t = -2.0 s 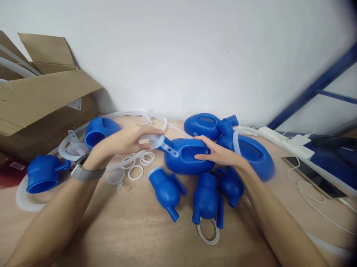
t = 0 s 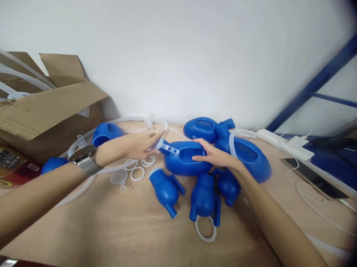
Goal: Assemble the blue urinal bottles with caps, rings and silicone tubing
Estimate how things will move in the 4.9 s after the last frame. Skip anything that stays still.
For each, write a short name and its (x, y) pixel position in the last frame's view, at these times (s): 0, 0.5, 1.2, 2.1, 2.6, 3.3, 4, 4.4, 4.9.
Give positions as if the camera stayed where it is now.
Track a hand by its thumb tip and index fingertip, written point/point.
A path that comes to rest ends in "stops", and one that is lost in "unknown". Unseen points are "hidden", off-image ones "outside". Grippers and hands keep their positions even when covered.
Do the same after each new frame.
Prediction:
translucent silicone tube with cap: (157, 143) (156, 149) (159, 148) (112, 167) (109, 169) (110, 156) (102, 143) (104, 151) (107, 150)
left hand: (160, 151)/(167, 132) (162, 154)/(163, 140) (164, 146)/(158, 145) (163, 143)/(157, 148) (166, 144)/(157, 148) (161, 156)/(153, 152) (160, 145)/(153, 143) (160, 148)/(161, 137) (169, 138)/(162, 137)

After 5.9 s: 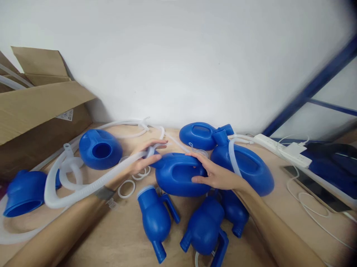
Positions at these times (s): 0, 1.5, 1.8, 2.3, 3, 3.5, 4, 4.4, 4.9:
translucent silicone tube with cap: (84, 193) (84, 172) (83, 173) (82, 161) (72, 155) (74, 163) (76, 166) stops
left hand: (162, 156)/(166, 143) (154, 141)/(154, 147) (154, 143)/(155, 149) (155, 165)/(143, 172) (168, 149)/(160, 155) (163, 147)/(162, 151) (158, 141)/(160, 144) (161, 142)/(161, 146) (163, 147)/(161, 148)
right hand: (190, 179)/(182, 154) (190, 178)/(183, 153) (190, 179)/(183, 152) (190, 174)/(185, 148) (191, 178)/(184, 151) (179, 165)/(169, 155) (177, 157)/(164, 149) (174, 159)/(164, 150) (177, 160)/(161, 152)

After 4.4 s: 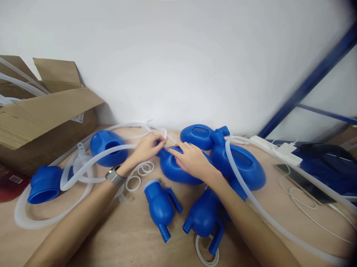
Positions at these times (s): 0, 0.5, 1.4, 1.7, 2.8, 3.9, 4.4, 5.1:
blue oval urinal bottle: (183, 165) (183, 165) (183, 166) (184, 166) (194, 157) (198, 157) (196, 158) (202, 157)
translucent silicone tube with cap: (89, 163) (90, 163) (90, 168) (90, 169) (103, 141) (100, 131) (60, 86) (71, 86)
left hand: (164, 141)/(164, 145) (167, 146)/(165, 147) (164, 145)/(163, 142) (164, 145)/(165, 143) (148, 163)/(151, 158) (101, 133)/(101, 135) (68, 95)/(59, 79) (81, 118)/(58, 75)
right hand: (177, 156)/(167, 148) (179, 157)/(164, 150) (177, 158)/(165, 152) (178, 158)/(165, 152) (189, 147)/(185, 137) (192, 146)/(192, 135) (189, 147)/(188, 137) (208, 139)/(201, 125)

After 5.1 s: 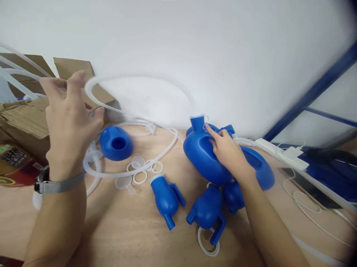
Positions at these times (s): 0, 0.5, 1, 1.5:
blue oval urinal bottle: (206, 156) (209, 150) (205, 157) (199, 160)
translucent silicone tube with cap: (92, 85) (104, 115) (108, 131) (102, 124)
left hand: (100, 114)/(84, 75) (185, 166)/(198, 166) (166, 146)/(171, 142) (174, 146)/(173, 149)
right hand: (213, 139)/(206, 125) (213, 136)/(214, 123) (207, 145)/(201, 130) (189, 148)/(187, 134)

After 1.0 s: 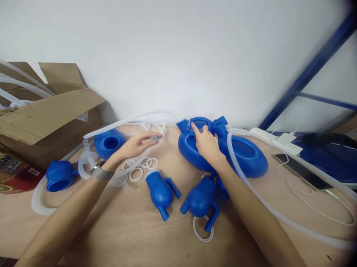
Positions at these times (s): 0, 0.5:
blue oval urinal bottle: (198, 150) (191, 152)
translucent silicone tube with cap: (98, 131) (89, 125)
right hand: (199, 137)/(193, 123) (180, 142)/(179, 128)

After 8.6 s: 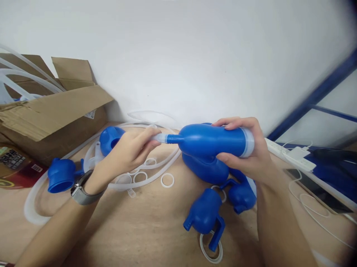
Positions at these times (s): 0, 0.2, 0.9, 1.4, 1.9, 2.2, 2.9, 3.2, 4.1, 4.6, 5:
translucent silicone tube with cap: (137, 184) (136, 184) (135, 183) (134, 184) (131, 184) (135, 185) (157, 180) (151, 197) (148, 197) (160, 136) (162, 141)
blue urinal receiver with white lid: (212, 141) (211, 143) (210, 156) (207, 163) (187, 151) (192, 159) (208, 160) (208, 172) (214, 138) (215, 130) (227, 127)
left hand: (159, 140)/(163, 137) (158, 141)/(162, 140) (163, 148)/(153, 158) (166, 145)/(146, 165) (141, 138)/(143, 158) (151, 149)/(149, 164) (164, 140)/(153, 168) (176, 157)/(162, 173) (174, 136)/(176, 132) (175, 139)/(174, 135) (182, 149)/(166, 140)
right hand: (212, 153)/(223, 130) (213, 158)/(228, 138) (215, 168)/(226, 188) (204, 174)/(216, 195) (184, 154)/(200, 138) (190, 146)/(201, 139) (192, 170)/(216, 157) (202, 181)/(215, 189) (214, 131)/(226, 128) (223, 120)/(229, 122) (235, 117)/(243, 119)

